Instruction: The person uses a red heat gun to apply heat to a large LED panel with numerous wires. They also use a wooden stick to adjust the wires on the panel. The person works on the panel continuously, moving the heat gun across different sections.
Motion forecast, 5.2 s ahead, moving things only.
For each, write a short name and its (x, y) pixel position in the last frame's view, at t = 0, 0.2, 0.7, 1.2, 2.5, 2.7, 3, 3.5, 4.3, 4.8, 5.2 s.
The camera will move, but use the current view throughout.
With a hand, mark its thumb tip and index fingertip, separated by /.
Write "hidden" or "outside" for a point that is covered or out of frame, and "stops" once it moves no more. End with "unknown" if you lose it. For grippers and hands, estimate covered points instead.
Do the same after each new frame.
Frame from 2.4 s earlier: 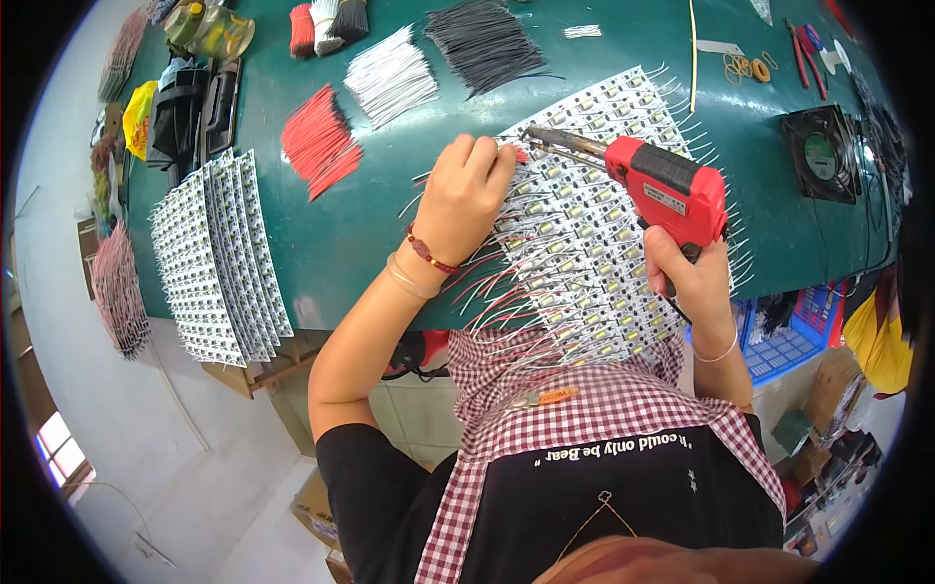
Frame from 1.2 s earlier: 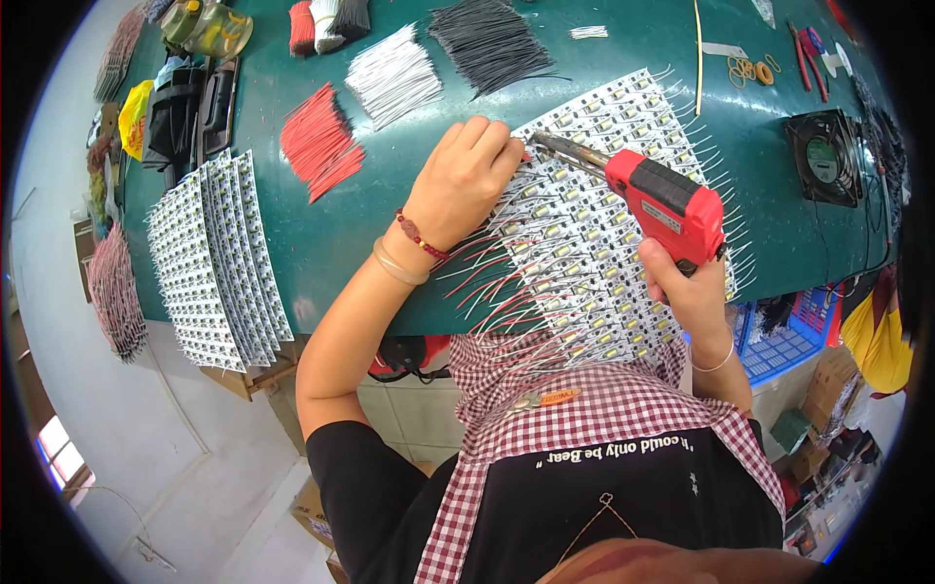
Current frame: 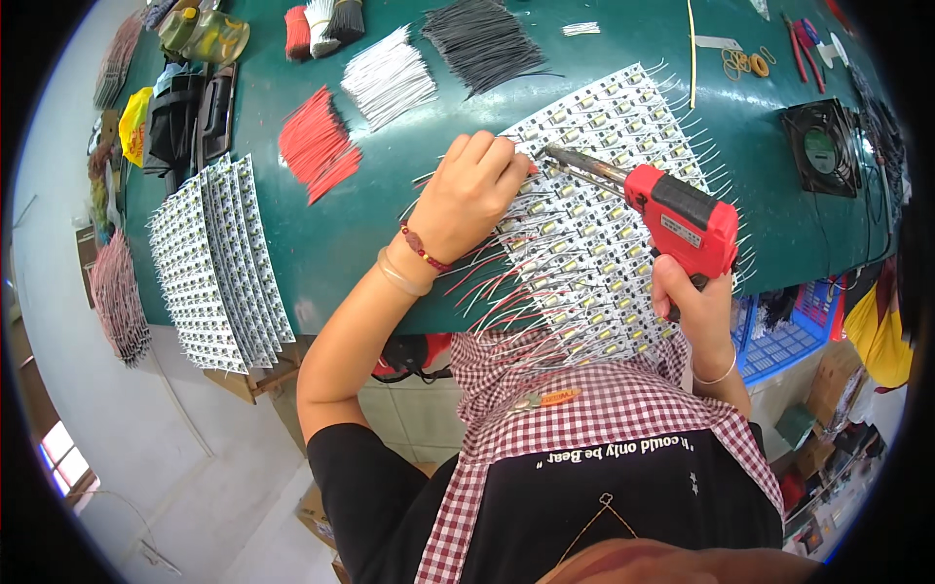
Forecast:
red soldering gun: (676, 218) (673, 217) (675, 221) (691, 224) (683, 252) (675, 253) (685, 254) (697, 261) (681, 277) stops
small bunch of red wires: (530, 169) (530, 170) (531, 170) (532, 171) (543, 188) (544, 187) (544, 187) (543, 188) (553, 204) stops
left hand: (514, 178)/(522, 161) (513, 178)/(522, 162) (514, 177)/(523, 164) (517, 178)/(523, 167) (522, 197)/(533, 179) (524, 197)/(535, 179) (526, 197)/(533, 180) (525, 199)/(533, 182) (542, 216)/(538, 207) (537, 215)/(546, 199) (534, 217)/(548, 200)
right hand: (655, 257)/(655, 254) (651, 259)/(652, 251) (649, 263)/(651, 252) (663, 267)/(661, 259) (659, 290)/(653, 276) (647, 295)/(649, 272) (662, 287)/(657, 301) (671, 299)/(665, 271) (650, 316)/(655, 290) (665, 309)/(661, 332) (661, 311)/(657, 328)

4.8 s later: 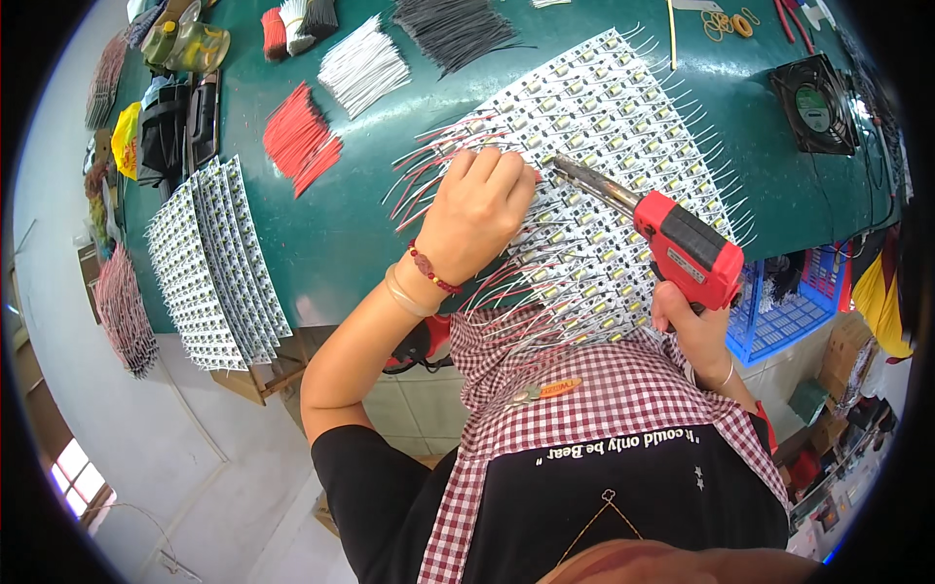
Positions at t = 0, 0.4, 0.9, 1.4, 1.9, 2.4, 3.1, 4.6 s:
red soldering gun: (684, 245) (681, 246) (682, 247) (708, 262) (685, 276) (694, 282) (694, 299) (678, 299)
small bunch of red wires: (536, 177) (537, 178) (536, 179) (528, 171) (549, 194) (548, 196) (558, 211) (556, 215)
left hand: (520, 189)/(528, 172) (518, 191)/(531, 173) (516, 190)/(526, 174) (507, 181)/(519, 170) (535, 203)/(542, 191) (534, 207)/(541, 194) (533, 220)/(555, 207) (530, 224)/(550, 209)
right hand: (662, 278)/(660, 303) (658, 281)/(656, 299) (656, 283)/(654, 295) (675, 299)/(668, 287) (657, 313)/(652, 287) (660, 317)/(657, 283) (663, 330)/(658, 298) (644, 337)/(642, 322)

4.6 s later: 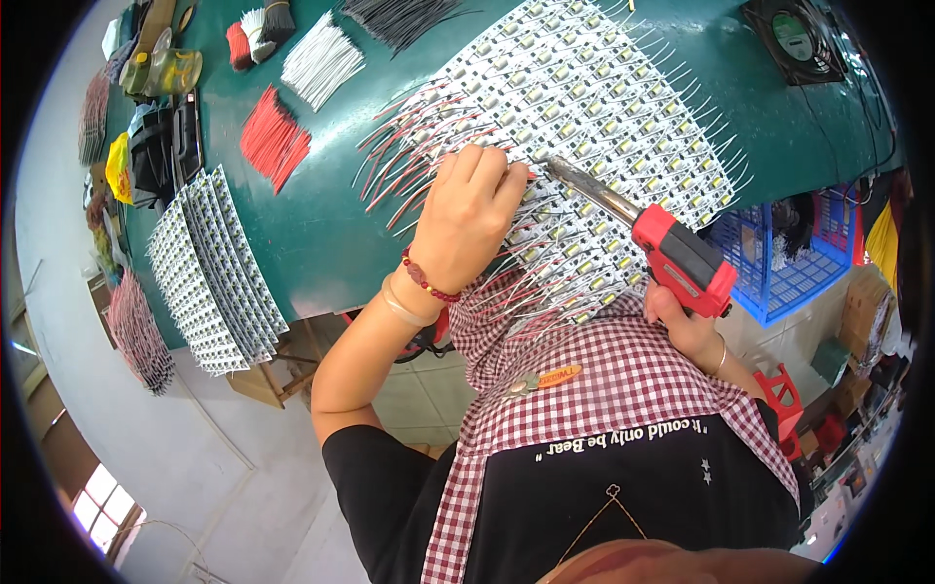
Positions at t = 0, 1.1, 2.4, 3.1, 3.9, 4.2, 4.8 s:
red soldering gun: (679, 255) (692, 257) (691, 277) (707, 287) (689, 294) stops
small bunch of red wires: (530, 175) (529, 176) (543, 189) (558, 203) stops
left hand: (504, 188)/(523, 169) (512, 186)/(522, 171) (527, 206)/(535, 190) (527, 217)/(547, 201) (537, 222)/(549, 202) (540, 221)/(541, 210) (539, 218)/(548, 204)
right hand: (647, 299)/(643, 284) (656, 297)/(651, 290) (651, 313)/(648, 288) (673, 317)/(664, 317) (655, 327)/(656, 313) stops

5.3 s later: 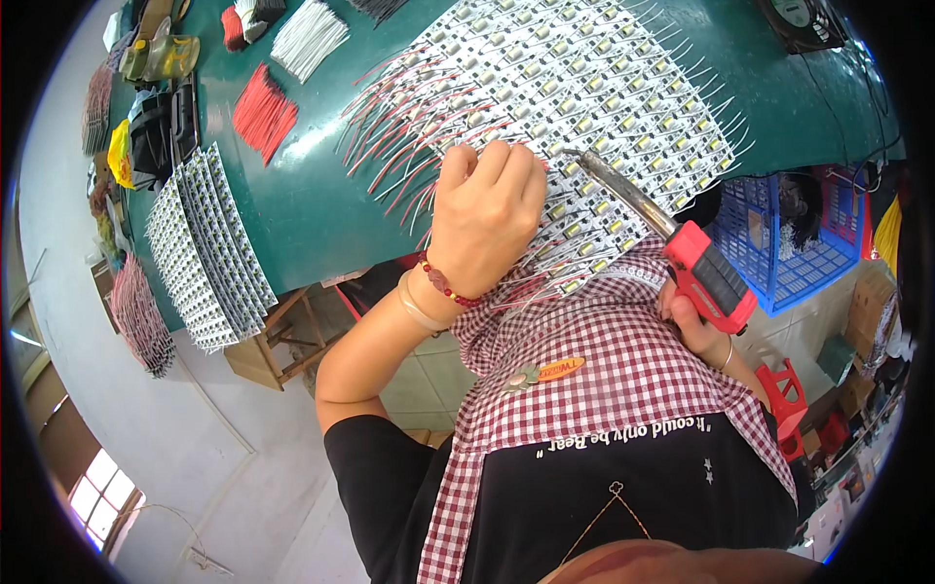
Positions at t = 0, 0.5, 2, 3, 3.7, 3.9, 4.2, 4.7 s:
red soldering gun: (707, 273) (709, 276) (700, 281) (702, 288) (698, 295) stops
small bunch of red wires: (545, 165) (542, 176) (558, 184) (558, 198) stops
left hand: (526, 178)/(531, 170) (510, 183)/(531, 169) (539, 204)/(548, 183) (534, 220)/(552, 196) (532, 217)/(554, 196) stops
right hand: (663, 306)/(661, 294) (666, 308)/(665, 300) (660, 315)/(659, 302) (666, 320)/(667, 310) stops

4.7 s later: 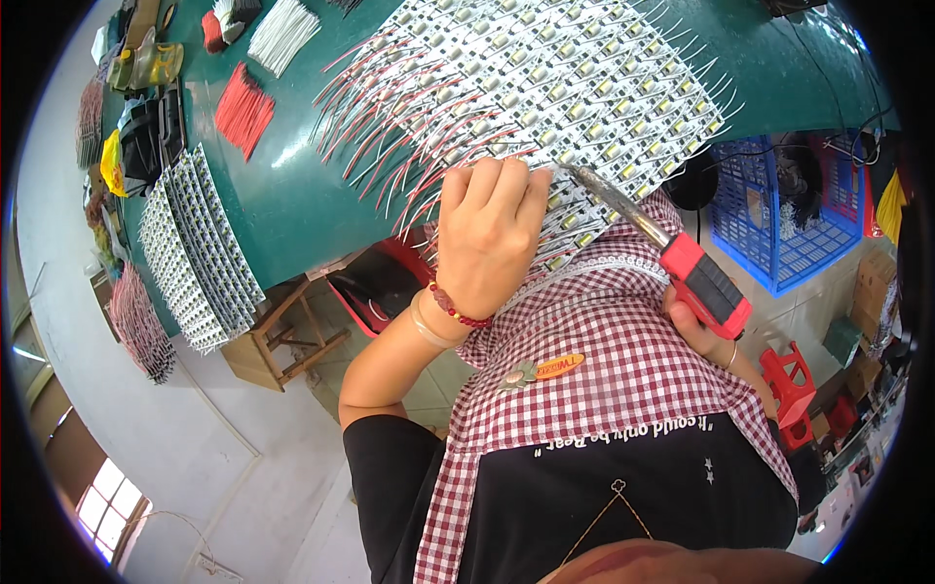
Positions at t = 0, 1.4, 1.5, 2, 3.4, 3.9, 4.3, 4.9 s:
small bunch of red wires: (551, 174) (565, 187) (564, 186) (560, 182) (502, 191) (555, 188) (552, 188) (532, 217)
left hand: (527, 194)/(546, 172) (537, 214)/(555, 186) (531, 209)/(556, 185) (528, 208)/(554, 180) (484, 216)/(502, 194) (530, 208)/(551, 189) (532, 208)/(549, 188) (504, 234)/(530, 212)

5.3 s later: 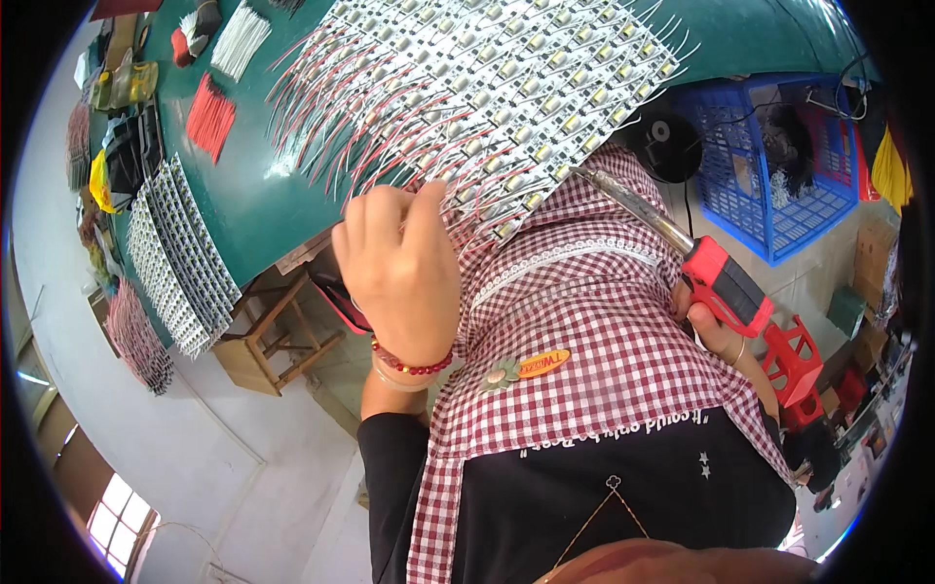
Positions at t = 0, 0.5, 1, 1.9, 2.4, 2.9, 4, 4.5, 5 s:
red soldering gun: (725, 283) (707, 276) (696, 275) (682, 269) (684, 268) (683, 264) (761, 48) (767, 25) (800, 10)
small bunch of red wires: (443, 185) (540, 186) (532, 183) (522, 178) (519, 178) (515, 178) hidden hidden hidden
left hand: (443, 218)/(448, 185) (510, 208)/(532, 187) (504, 205)/(526, 183) (498, 199)/(516, 179) (498, 199)/(513, 178) (499, 205)/(503, 187) (277, 164)/(273, 162) (247, 126)/(236, 122) outside
right hand: (681, 312)/(684, 311) (672, 308)/(678, 303) (659, 304)/(665, 295) (648, 295)/(656, 289) (649, 296)/(657, 289) (648, 291)/(656, 284) (757, 78)/(706, 46) (766, 49)/(719, 20) (801, 34)/outside

